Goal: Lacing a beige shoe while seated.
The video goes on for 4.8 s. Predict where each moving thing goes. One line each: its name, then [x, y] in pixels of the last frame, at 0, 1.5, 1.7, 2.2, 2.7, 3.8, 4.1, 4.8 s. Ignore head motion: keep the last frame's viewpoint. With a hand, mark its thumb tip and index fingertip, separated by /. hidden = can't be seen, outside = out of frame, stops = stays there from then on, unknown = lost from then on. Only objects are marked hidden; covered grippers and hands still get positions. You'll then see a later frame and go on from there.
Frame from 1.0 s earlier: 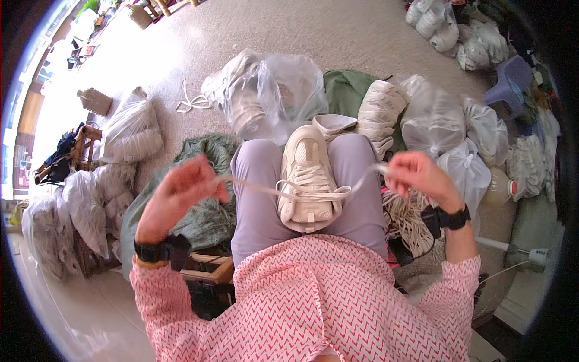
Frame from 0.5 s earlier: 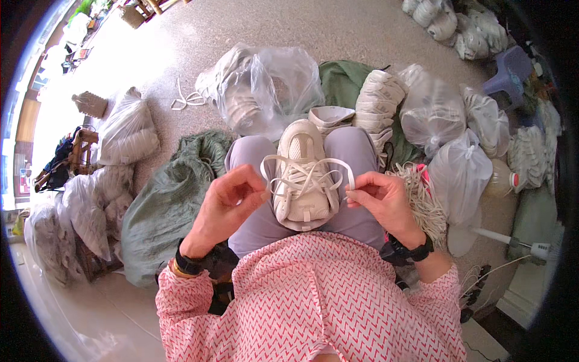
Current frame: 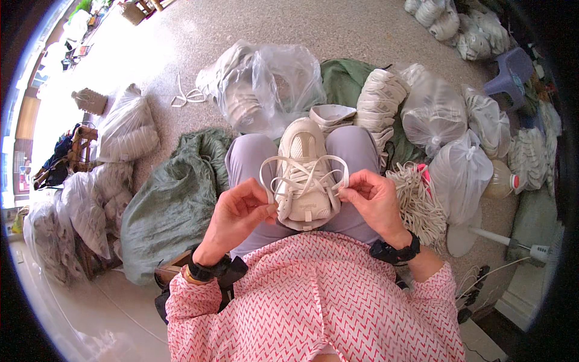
beige laced shoe upper: [306, 176] [305, 174] [305, 175] [305, 174] [305, 172] [305, 172] [301, 174] [275, 176]
cream shoelace: [305, 174] [305, 174] [305, 174] [304, 175] [303, 174] [306, 174] [300, 169] [246, 173]
left hand: [275, 207]/[267, 206] [284, 196]/[279, 194] [286, 199]/[281, 197] [293, 208]/[285, 200] [286, 205]/[283, 200] [287, 205]/[278, 200] [275, 200]/[264, 193] [254, 214]/[241, 215]
right hand: [341, 191]/[342, 186] [341, 205]/[338, 196] [345, 207]/[336, 197] [324, 219]/[327, 213] [297, 204]/[301, 200] [334, 208]/[341, 199] [328, 198]/[336, 190] [347, 181]/[350, 173]

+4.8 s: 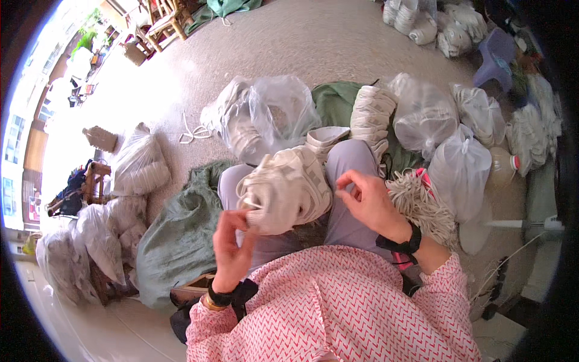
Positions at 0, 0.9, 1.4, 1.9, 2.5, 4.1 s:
beige laced shoe upper: [274, 193] [265, 183] [260, 174] [259, 159] [299, 187] [305, 187]
cream shoelace: [249, 192] [241, 175] [236, 166] [237, 151] [301, 183] hidden
beige shoe upper with white lining: [312, 188] [307, 187] [308, 185] [342, 172] [398, 117] hidden
left hand: [259, 228]/[247, 229] [249, 221]/[233, 224] [243, 202]/[226, 204] [242, 183]/[228, 187] [297, 234]/[300, 228] [287, 191]/[282, 177]
right hand: [340, 191]/[342, 183] [323, 212]/[323, 196] [310, 228]/[299, 216] [382, 172]/[380, 164] [435, 142]/[432, 136] [379, 232]/[376, 224]

